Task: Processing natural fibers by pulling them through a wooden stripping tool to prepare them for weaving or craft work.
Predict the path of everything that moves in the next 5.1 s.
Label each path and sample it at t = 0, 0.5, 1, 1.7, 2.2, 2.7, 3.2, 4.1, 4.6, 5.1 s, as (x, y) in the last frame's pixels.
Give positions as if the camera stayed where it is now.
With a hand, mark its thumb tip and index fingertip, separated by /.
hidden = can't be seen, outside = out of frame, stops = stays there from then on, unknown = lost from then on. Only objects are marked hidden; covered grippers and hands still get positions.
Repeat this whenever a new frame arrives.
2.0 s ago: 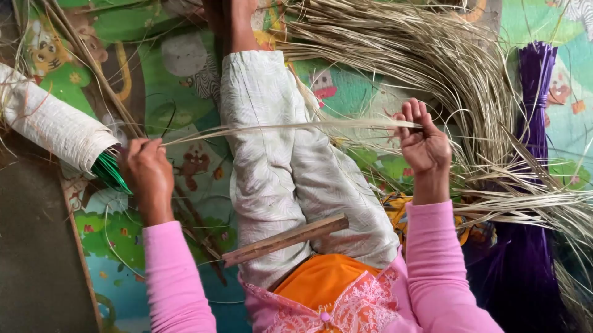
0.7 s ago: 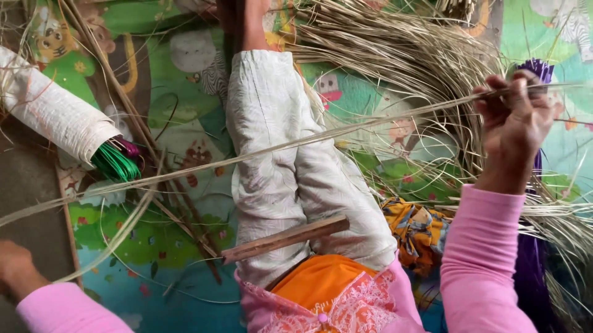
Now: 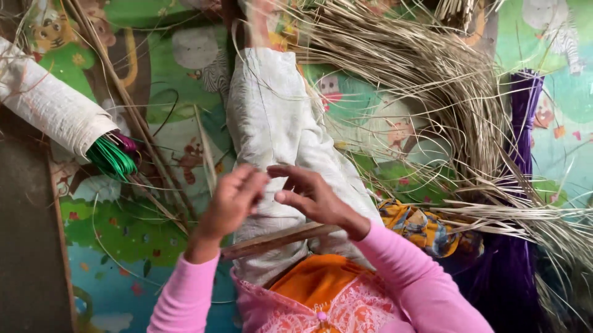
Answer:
small bunch of pale fiber strands: (264, 139) (296, 138) (303, 155) (304, 99) (269, 104) (275, 105) (274, 104) (304, 118) (326, 157) (196, 124)
left hand: (258, 174)/(264, 182) (277, 190)/(275, 200) (205, 209)/(204, 210) (298, 170)/(299, 167) (297, 152)/(299, 148) (307, 153)/(302, 153) (310, 158)/(308, 153) (286, 147)/(293, 168) (258, 179)/(245, 194) (168, 162)/(171, 169)
right hand: (277, 190)/(269, 172) (298, 165)/(288, 156) (404, 104)/(397, 104) (302, 173)/(296, 175) (308, 171)/(299, 174) (305, 165)/(306, 175) (314, 164)/(309, 181) (287, 187)/(290, 198) (401, 121)/(391, 129) unknown

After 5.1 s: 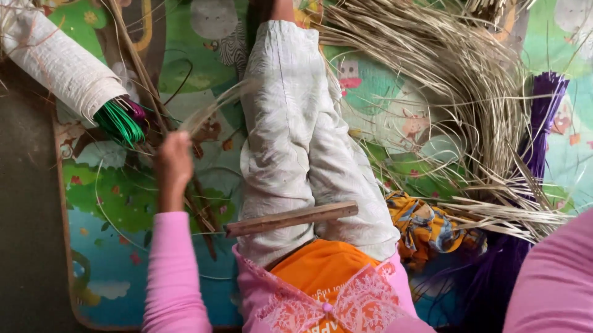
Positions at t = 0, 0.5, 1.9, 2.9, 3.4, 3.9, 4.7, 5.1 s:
flat wooden stripping stick: (292, 218) (292, 220) (331, 82) (324, 90) (295, 101) (419, 50) (295, 194) (367, 81)
small bunch of pale fiber strands: (218, 102) (311, 86) (361, 129) (312, 160) (345, 124) (333, 168) (325, 128) (312, 156)
left hand: (186, 137)/(188, 145) (284, 132)/(280, 144) (318, 166)/(314, 180) (302, 179)/(301, 194) (302, 179)/(303, 192) (286, 210)/(286, 227) (296, 191)/(293, 191) (295, 189)/(292, 201)

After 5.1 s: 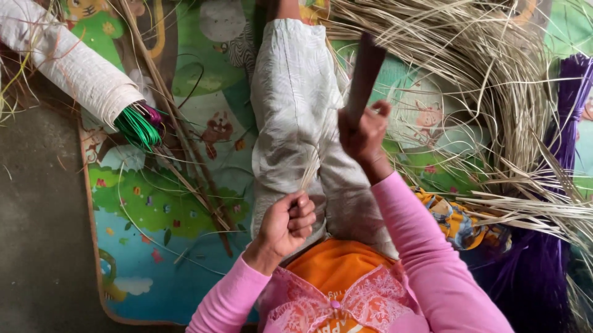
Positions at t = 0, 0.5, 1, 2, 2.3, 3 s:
flat wooden stripping stick: (362, 81) (497, 34) (265, 124) (395, 46) (443, 43) (278, 105)
small bunch of pale fiber strands: (315, 157) (292, 167) (318, 126) (313, 183) (232, 138) (298, 168)
left hand: (300, 191)/(298, 203) (265, 211)/(262, 226) (297, 188)/(299, 199) (268, 226)/(270, 239) (202, 186)/(199, 192) (304, 177)/(302, 185)
right hand: (341, 110)/(347, 115) (469, 54)/(458, 74) (297, 176)/(302, 179) (388, 92)/(388, 103) (416, 92)/(417, 101) (303, 154)/(307, 157)

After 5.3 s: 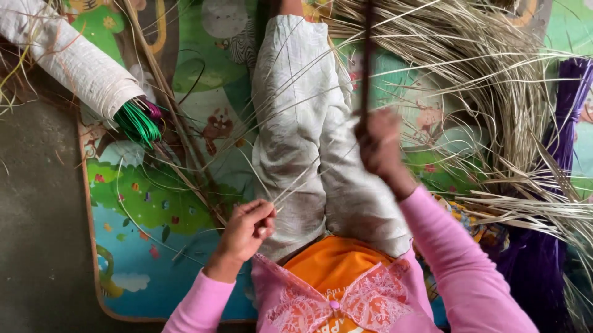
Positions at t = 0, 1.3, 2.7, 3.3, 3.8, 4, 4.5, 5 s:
flat wooden stripping stick: (366, 65) (349, 63) (230, 155) (228, 136) (240, 139) (248, 134) (338, 60) (348, 60)
small bunch of pale fiber strands: (296, 180) (285, 191) (264, 199) (258, 219) (275, 196) (278, 193) (316, 177) (297, 181)
left hand: (271, 205)/(272, 214) (276, 214)/(275, 222) (263, 251)/(253, 207) (234, 220)/(234, 204) (273, 201)/(274, 210) (281, 200)/(283, 205) (294, 209)/(292, 220) (277, 207)/(281, 213)
right hand: (369, 122)/(366, 127) (343, 131)/(336, 129) (273, 188)/(277, 187) (270, 180)/(273, 179) (273, 180)/(278, 182) (278, 176)/(285, 179) (344, 109)/(347, 120) (357, 117)/(357, 117)

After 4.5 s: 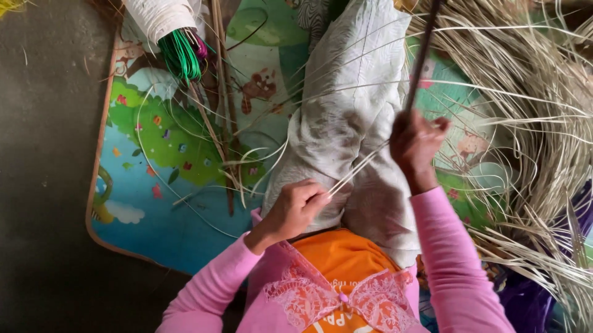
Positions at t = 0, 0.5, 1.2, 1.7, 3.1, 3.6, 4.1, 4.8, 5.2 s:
flat wooden stripping stick: (421, 60) (430, 63) (472, 57) (394, 78) (328, 87) (323, 101) (485, 48) outside (404, 152)
small bunch of pale fiber strands: (357, 169) (334, 167) (333, 192) (344, 161) (306, 179) (332, 173) (366, 184) (263, 151) (345, 176)
left hand: (330, 194)/(323, 204) (307, 185)/(309, 193) (314, 203)/(316, 211) (325, 179)/(321, 188) (285, 164)/(284, 141) (322, 183)/(326, 179) (333, 207)/(326, 219) (239, 176)/(241, 179) (345, 176)/(343, 182)
right hand: (405, 112)/(403, 124) (413, 124)/(414, 124) (430, 110)/(423, 116) (382, 144)/(369, 137) (338, 154)/(343, 150) (332, 157)/(337, 151) (477, 107)/(461, 114) (574, 107)/(564, 108) (353, 174)/(346, 187)

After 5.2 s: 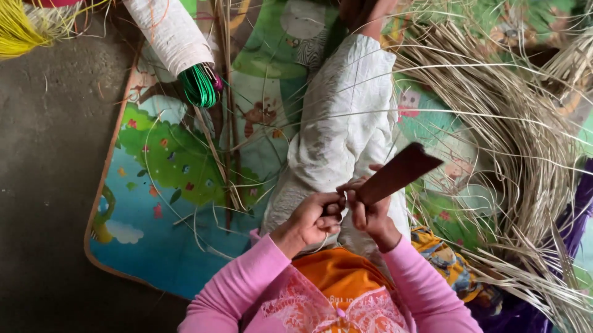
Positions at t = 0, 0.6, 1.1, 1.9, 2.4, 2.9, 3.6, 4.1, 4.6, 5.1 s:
flat wooden stripping stick: (397, 174) (496, 117) (562, 179) (391, 131) (562, 159) (531, 153) (476, 142) (478, 144) (478, 139) (373, 99)
small bunch of pale fiber strands: (343, 196) (361, 192) (225, 133) (352, 206) (296, 223) (176, 239) (44, 256) stops
loose pale fiber strands: (389, 110) (389, 110) (389, 110) (389, 110) (389, 110) (389, 110) (333, 106) (298, 87) (334, 151) (352, 165)
left hand: (342, 197)/(340, 202) (334, 210)/(330, 221) (160, 193)/(158, 193) (346, 221)/(342, 224) (226, 240)/(217, 253) unknown
right hand: (350, 194)/(343, 206) (431, 151)/(428, 153) (566, 169)/(551, 163) (371, 178)/(373, 193) (554, 158)/(543, 168) (546, 168)/(551, 163) (430, 161)/(414, 176) (427, 162)/(410, 175) (385, 156)/(380, 178) (353, 147)/(365, 165)

